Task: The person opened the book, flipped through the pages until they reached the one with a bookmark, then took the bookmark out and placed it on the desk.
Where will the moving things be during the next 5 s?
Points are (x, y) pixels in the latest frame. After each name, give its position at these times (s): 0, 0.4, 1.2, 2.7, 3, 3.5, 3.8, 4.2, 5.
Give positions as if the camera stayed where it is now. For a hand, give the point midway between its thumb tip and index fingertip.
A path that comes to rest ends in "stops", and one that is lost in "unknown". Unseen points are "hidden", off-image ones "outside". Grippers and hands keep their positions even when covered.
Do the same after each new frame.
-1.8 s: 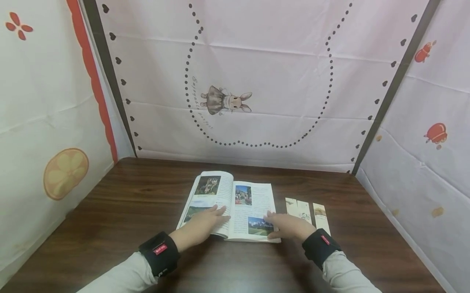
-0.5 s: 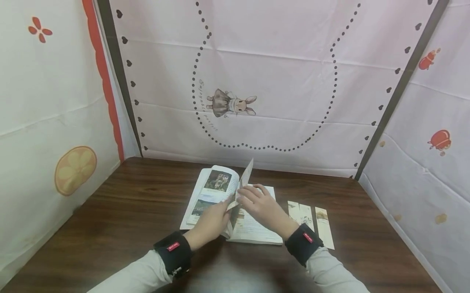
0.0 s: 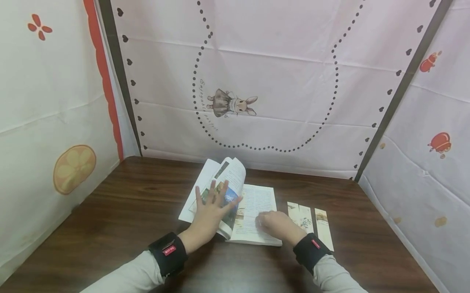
cream paper bookmark: (240, 210) (240, 210) (238, 210) (283, 216) (283, 216) (276, 210) stops
left hand: (220, 205) (219, 225) (217, 221) stops
right hand: (250, 222) (248, 225) (235, 204) (280, 210) (273, 208) (257, 228) (259, 230) (255, 219) (243, 201)

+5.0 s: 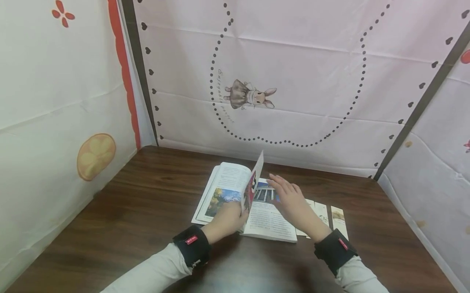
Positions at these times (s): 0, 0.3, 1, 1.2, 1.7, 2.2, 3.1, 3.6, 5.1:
left hand: (234, 214) (222, 193) (234, 219) (234, 217) (243, 220) (229, 198) (234, 221) (232, 219) (239, 220)
right hand: (259, 196) (271, 223) (275, 227) (276, 219) (254, 201) (261, 203) (273, 229) (276, 229) (274, 209)

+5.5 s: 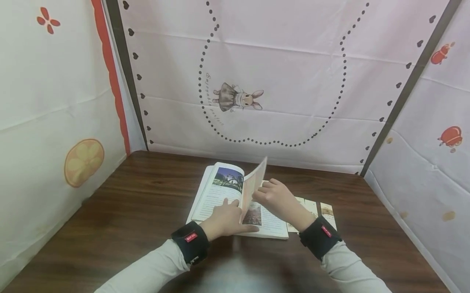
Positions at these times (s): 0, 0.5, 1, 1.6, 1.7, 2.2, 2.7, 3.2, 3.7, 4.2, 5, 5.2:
left hand: (239, 218) (223, 202) (227, 200) (226, 216) (226, 215) (232, 211) (234, 206) (222, 188) (227, 201) (221, 209) stops
right hand: (245, 198) (250, 201) (264, 225) (265, 226) (266, 225) (257, 204) (241, 193) (255, 207) (261, 227) (254, 215) (236, 207) (244, 208)

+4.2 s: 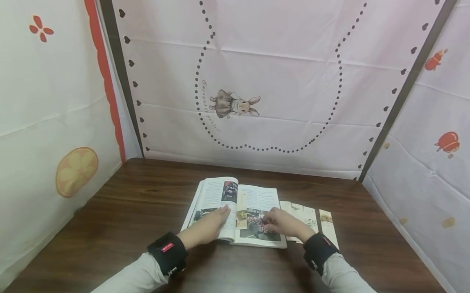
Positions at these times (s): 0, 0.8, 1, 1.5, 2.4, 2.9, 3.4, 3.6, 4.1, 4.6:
cream paper bookmark: (242, 212) (241, 210) (247, 211) (316, 218) (334, 228) (344, 234) stops
left hand: (218, 216) (218, 215) (218, 214) (219, 213) (218, 215) (223, 220) (223, 222) (223, 221) (225, 220) (229, 221)
right hand: (252, 223) (233, 214) (242, 215) (308, 223) unknown

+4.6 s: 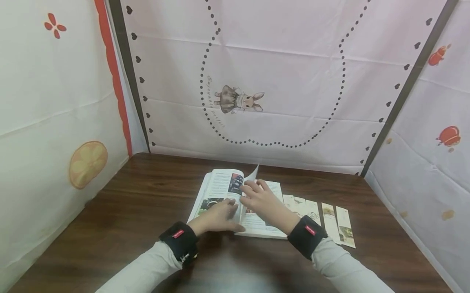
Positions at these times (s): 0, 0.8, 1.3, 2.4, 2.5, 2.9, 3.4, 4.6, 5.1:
left hand: (234, 213) (212, 191) (229, 214) (240, 213) (239, 211) (233, 203) (222, 197) (235, 218) (239, 219)
right hand: (236, 202) (265, 224) (267, 228) (248, 198) (244, 198) (254, 197) (268, 225) (264, 203) (247, 192)

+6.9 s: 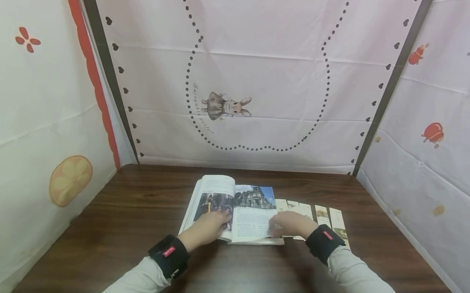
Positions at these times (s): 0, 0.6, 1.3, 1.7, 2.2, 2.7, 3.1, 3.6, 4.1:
left hand: (219, 219) (224, 226) (223, 219) (213, 203) (222, 226) (222, 220) (226, 225) (229, 222) (218, 196)
right hand: (261, 232) (254, 212) (239, 199) (259, 229) (260, 232) (262, 226) (256, 214) (236, 203) (235, 197)

